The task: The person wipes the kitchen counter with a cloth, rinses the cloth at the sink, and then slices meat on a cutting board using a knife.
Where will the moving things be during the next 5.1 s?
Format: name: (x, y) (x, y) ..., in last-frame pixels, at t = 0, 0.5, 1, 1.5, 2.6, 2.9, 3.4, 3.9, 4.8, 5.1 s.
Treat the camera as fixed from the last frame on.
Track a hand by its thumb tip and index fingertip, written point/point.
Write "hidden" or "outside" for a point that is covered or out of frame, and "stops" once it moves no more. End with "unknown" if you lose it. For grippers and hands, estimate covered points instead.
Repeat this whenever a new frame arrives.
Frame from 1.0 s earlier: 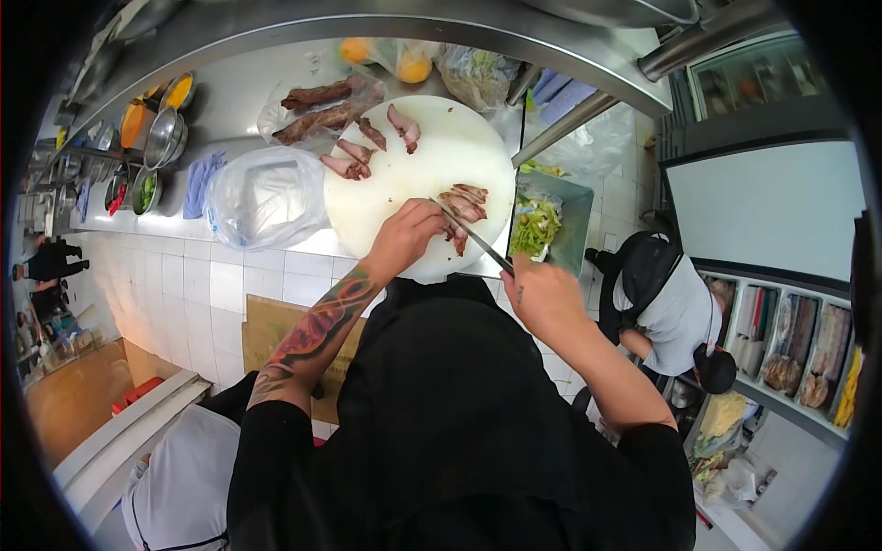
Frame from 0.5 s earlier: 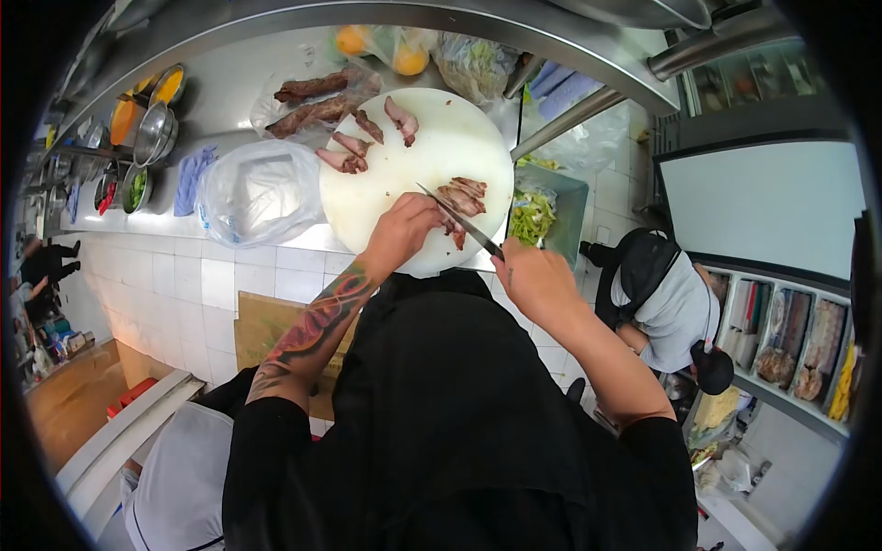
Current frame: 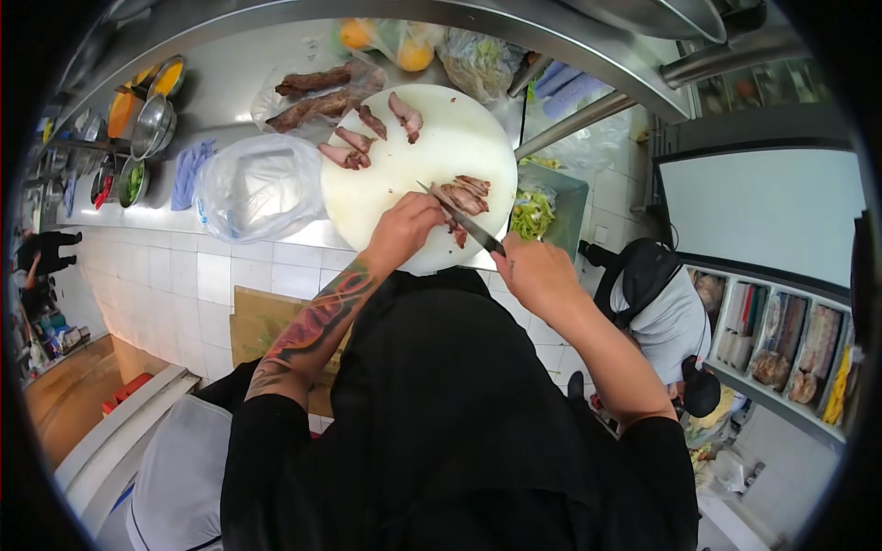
chef's knife with black handle: (466, 223) (465, 224) (455, 214) (487, 207) (485, 203) (480, 210) (445, 229) (435, 223) (451, 228) (517, 218)
pink chunk of cooked meat: (407, 116) (407, 116) (407, 116) (407, 116) (411, 212) (431, 227) (434, 232) (433, 230) (429, 226) (437, 224)
left hand: (434, 217)/(440, 216) (431, 218)/(440, 216) (433, 219)/(439, 216) (452, 233)/(443, 211) (397, 211)/(417, 197) (418, 228)/(425, 202) (417, 231)/(424, 227) (416, 228)/(420, 225) (415, 228)/(416, 225) (441, 241)/(454, 178)
right hand: (495, 252)/(514, 252) (493, 252)/(509, 252) (478, 237)/(495, 234) (496, 247)/(504, 242) (498, 243)/(506, 239) (503, 247)/(512, 239) (470, 262)/(487, 261) (458, 255)/(475, 252) (468, 263)/(484, 258) (511, 259)/(520, 263)

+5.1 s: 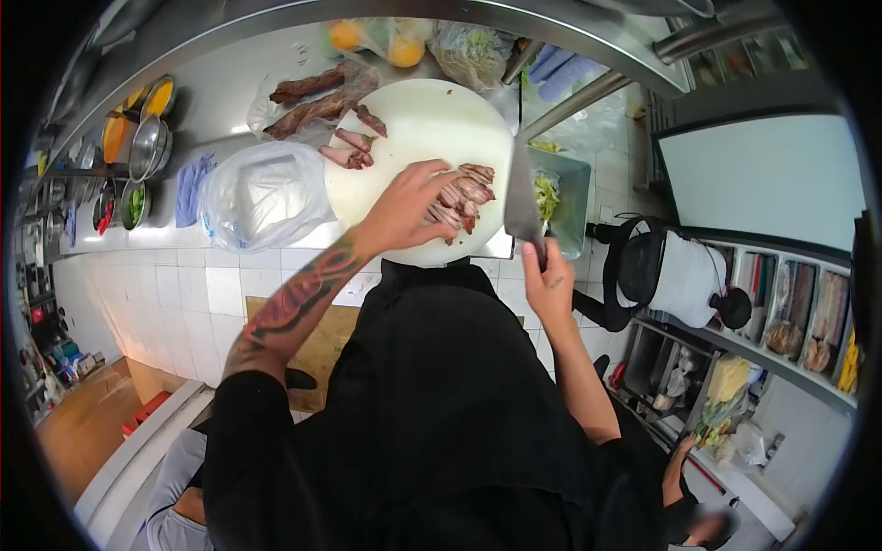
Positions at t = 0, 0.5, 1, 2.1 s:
chef's knife with black handle: (524, 204) (550, 243) (517, 190) (496, 159)
pile of sliced cooked meat: (464, 194) (462, 212) (466, 184) (470, 179)
left hand: (450, 232)/(458, 169) (442, 240)/(488, 207) (477, 199)/(479, 169) (469, 179)/(465, 169)
right hand: (521, 244)/(530, 248) (547, 277)/(550, 283) (529, 220)/(538, 223) (517, 187)/(532, 183)

